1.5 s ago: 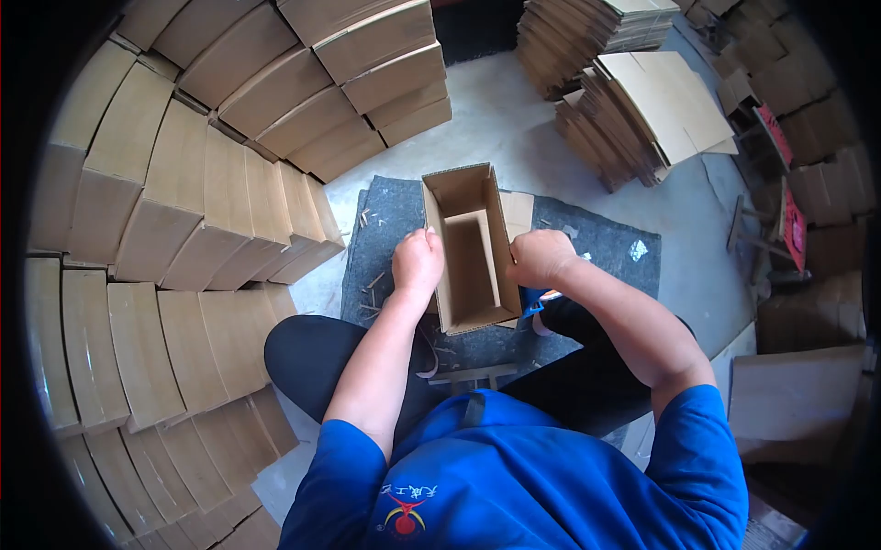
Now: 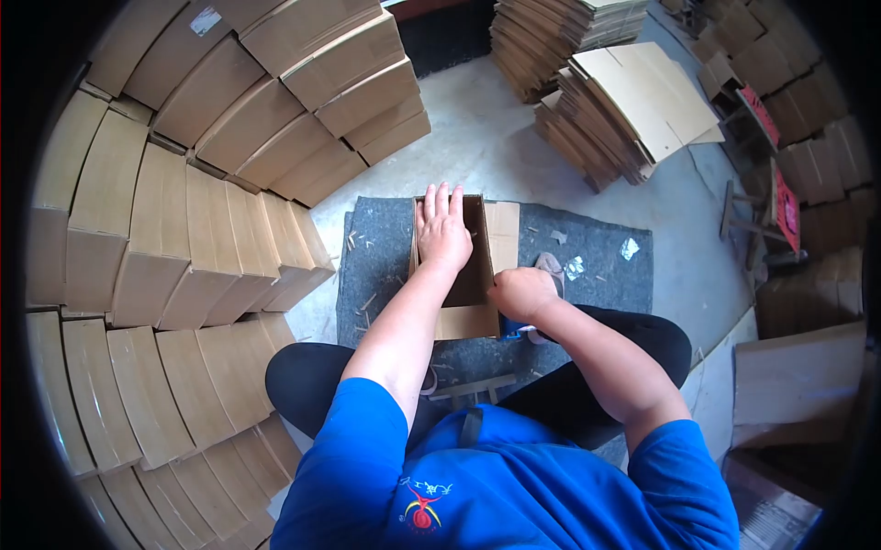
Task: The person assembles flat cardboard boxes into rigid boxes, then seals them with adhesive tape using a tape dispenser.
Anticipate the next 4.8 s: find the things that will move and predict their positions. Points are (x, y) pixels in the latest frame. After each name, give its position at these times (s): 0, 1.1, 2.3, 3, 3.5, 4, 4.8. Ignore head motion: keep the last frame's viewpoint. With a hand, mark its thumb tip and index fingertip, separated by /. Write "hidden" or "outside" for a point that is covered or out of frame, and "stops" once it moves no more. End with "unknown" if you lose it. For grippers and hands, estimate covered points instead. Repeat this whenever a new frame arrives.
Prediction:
blue and orange tape dispenser: (518, 326) (523, 315) (527, 331) (493, 346) (495, 252) (501, 251) (504, 240)
left hand: (460, 225)/(456, 188) (467, 256)/(429, 245) (458, 253)/(449, 236) (461, 289)/(439, 259) (458, 288)/(436, 258) (477, 333)/(459, 273) (466, 343)/(467, 278)
right hand: (493, 295)/(503, 295) (481, 291)/(482, 273) (462, 337)/(473, 292) (481, 329)/(480, 294) (457, 226)/(472, 212) (464, 227)/(477, 207) (467, 232)/(478, 213)

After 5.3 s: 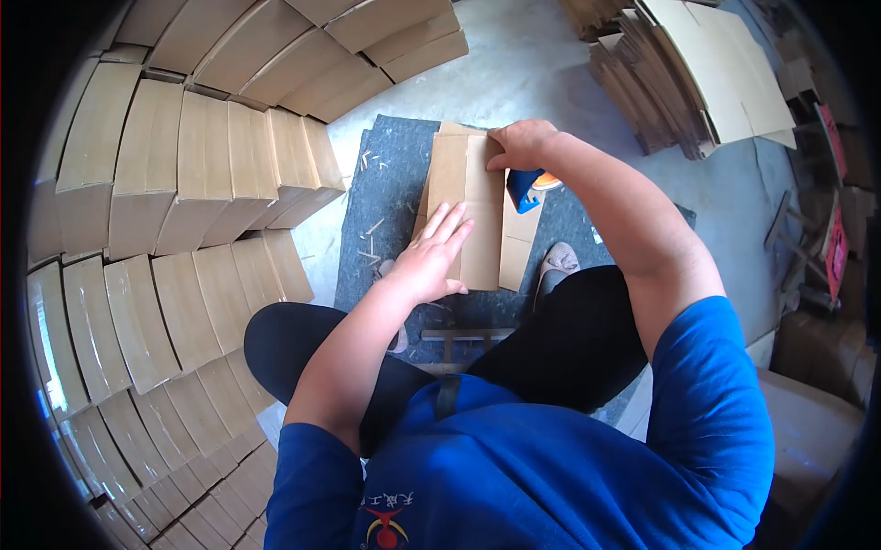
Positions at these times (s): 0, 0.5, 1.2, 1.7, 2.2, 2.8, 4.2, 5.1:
brown cardboard box: (465, 209) (466, 211) (473, 201) (470, 189) (466, 196) stops
blue and orange tape dispenser: (529, 187) (527, 188) (527, 193) (543, 137) (502, 160) (499, 169) (544, 152) (594, 286)
empty white tape core: hidden hidden hidden hidden hidden hidden (528, 172) (539, 322)
left hand: (459, 288)/(469, 223) (456, 286)/(467, 218) (450, 231)/(466, 212) (465, 138)/(481, 155) (432, 129)/(455, 132) (436, 156)/(446, 150) (416, 123)/(400, 105) (515, 306)/(530, 233)
right hand: (490, 168)/(502, 145) (488, 167)/(500, 144) (492, 168)/(495, 136) (551, 119)/(564, 111) (522, 146)/(529, 139) (488, 148)/(513, 160) (540, 149)/(551, 137) (574, 359)/(614, 287)

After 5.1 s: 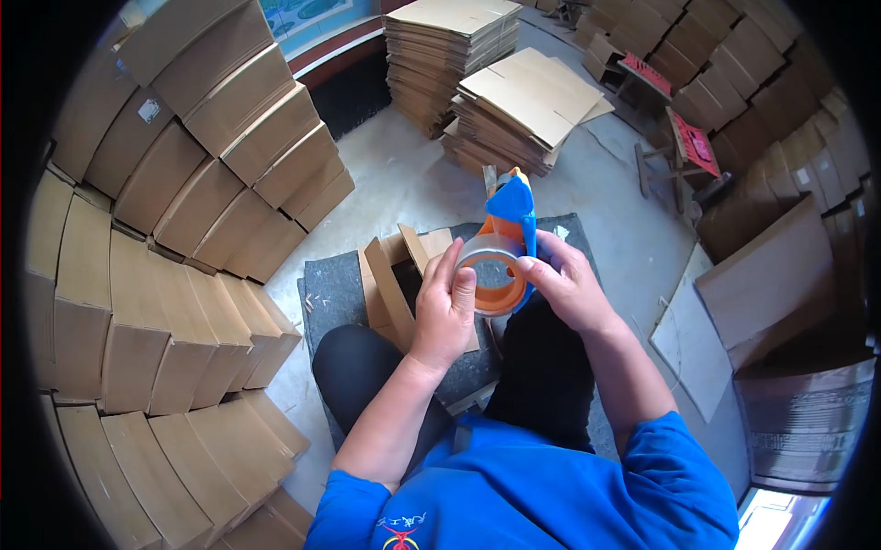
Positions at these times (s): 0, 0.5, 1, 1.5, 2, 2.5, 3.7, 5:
blue and orange tape dispenser: (507, 241) (556, 291) (571, 272) (603, 306) (589, 343) (588, 374) stops
empty white tape core: (490, 272) (531, 325) (541, 315) (559, 297) (595, 286) (595, 307) hidden hidden
yellow tape roll: hidden hidden hidden (563, 393) (563, 393) (563, 393) (554, 407) (603, 315)
yellow tape roll: hidden hidden hidden hidden hidden hidden (535, 396) (562, 432)
left hand: (472, 266)/(459, 240) (520, 313)/(511, 280) (530, 294)/(536, 272) (557, 273)/(570, 259) (582, 277)/(590, 256) (581, 294)/(582, 266) (560, 307)/(560, 292) (560, 282)/(588, 294)
right hand: (515, 262)/(516, 232) (566, 331)/(562, 290) (586, 301)/(587, 274) (602, 311)/(616, 312) (587, 338)/(594, 335) (612, 300)/(595, 308) (558, 410)/(567, 407) (562, 440)/(566, 451)

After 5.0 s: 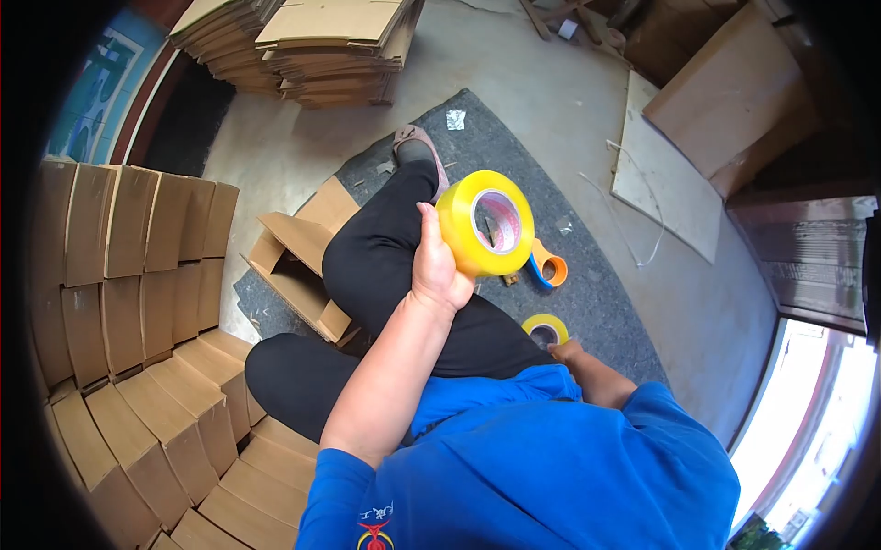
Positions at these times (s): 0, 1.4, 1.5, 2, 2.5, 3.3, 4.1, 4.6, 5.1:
yellow tape roll: (486, 224) (316, 323) (316, 326) (316, 323) (325, 311) (336, 309) (334, 305) (299, 306) (330, 340)
left hand: (418, 202)/(468, 195) (305, 346)/(299, 281) (306, 351)/(297, 283) (312, 335)/(302, 286) (323, 320)/(313, 281) (332, 326)/(330, 274) (316, 314)/(323, 268) (304, 324)/(293, 269) (332, 346)/(301, 295)
right hand: (548, 343)/(557, 351) (345, 300)/(310, 254) (338, 300)/(306, 256) (338, 300)/(309, 258) (342, 288)/(315, 250) (350, 281)/(311, 257) (344, 261)/(310, 228) (335, 279)/(327, 268) (323, 268)/(332, 296)

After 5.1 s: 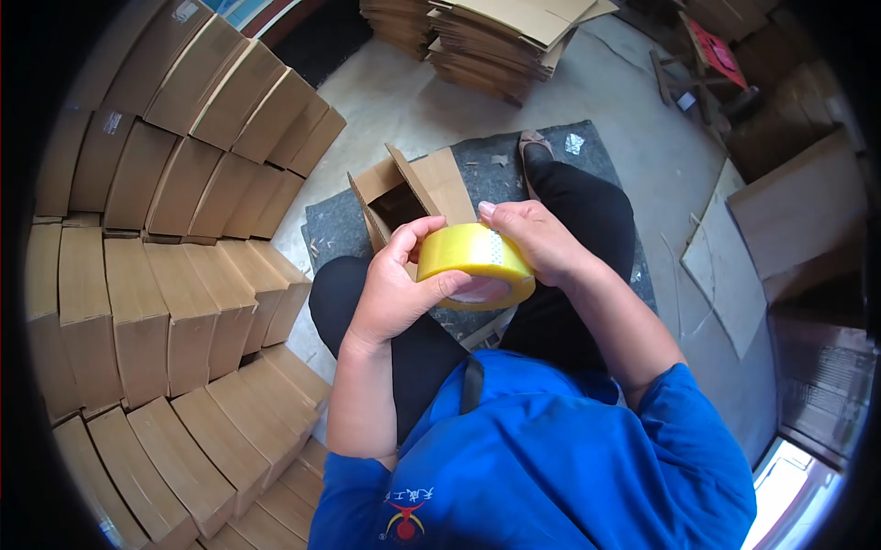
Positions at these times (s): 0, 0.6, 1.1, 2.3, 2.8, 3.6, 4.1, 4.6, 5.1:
blue and orange tape dispenser: hidden (608, 298) (615, 282) (478, 194) (487, 179) (477, 185) (477, 188) (475, 193) (456, 195)
yellow tape roll: (476, 267) (462, 234) (473, 229) (464, 324) (447, 282) (450, 266) (451, 262) (453, 253) (445, 260)
left hand: (470, 275)/(445, 221) (425, 217)/(461, 196) (461, 209)/(505, 185) (439, 337)/(443, 263) (420, 295)/(421, 227) (418, 274)/(419, 213) (427, 238)/(430, 216) (434, 219)/(437, 206) (428, 233)/(422, 212)
right hand: (483, 205)/(474, 234) (641, 262)/(640, 266) (618, 291)/(629, 279) (506, 229)/(505, 201) (509, 222)/(530, 204) (502, 214)/(501, 216) (511, 219)/(509, 219) (512, 227)/(493, 207) (478, 238)/(478, 200)

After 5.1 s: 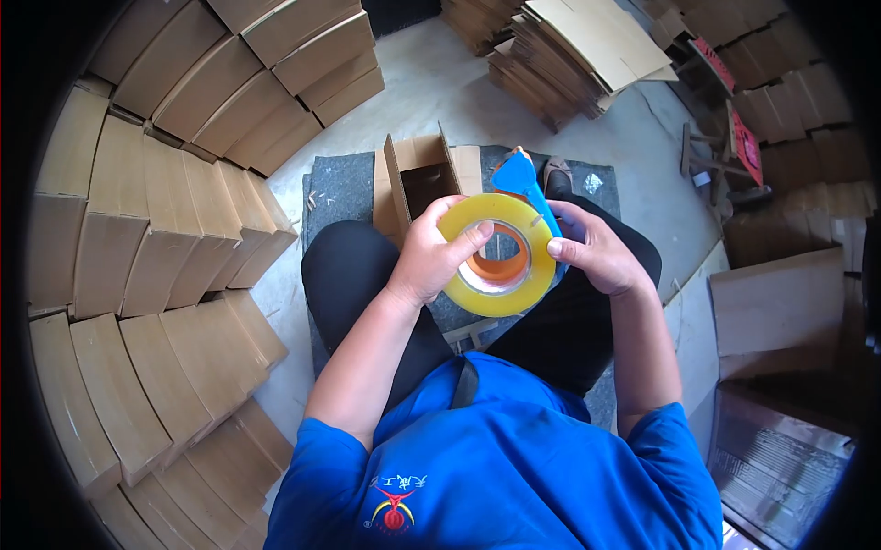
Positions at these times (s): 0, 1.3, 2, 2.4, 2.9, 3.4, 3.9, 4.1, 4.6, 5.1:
blue and orange tape dispenser: (523, 197) (515, 199) (575, 203) (562, 212) (538, 269) (561, 295) (580, 318) stops
yellow tape roll: (494, 254) (493, 251) (501, 239) (501, 243) (502, 251) (511, 281) (520, 309) (519, 308) (518, 307) (518, 315)
left hand: (492, 224)/(480, 201) (489, 237)/(468, 203) (506, 262)/(470, 206) (515, 272)/(475, 216) (519, 271)/(483, 221) unknown
right hand: (546, 245)/(536, 208) (637, 150)/(640, 156) (551, 273)/(530, 195) (508, 274)/(506, 216) (552, 259)/(551, 240) (568, 268)/(556, 251) (559, 269)/(558, 271) (556, 269)/(556, 270) (552, 268)/(547, 262) (556, 278)/(551, 274)

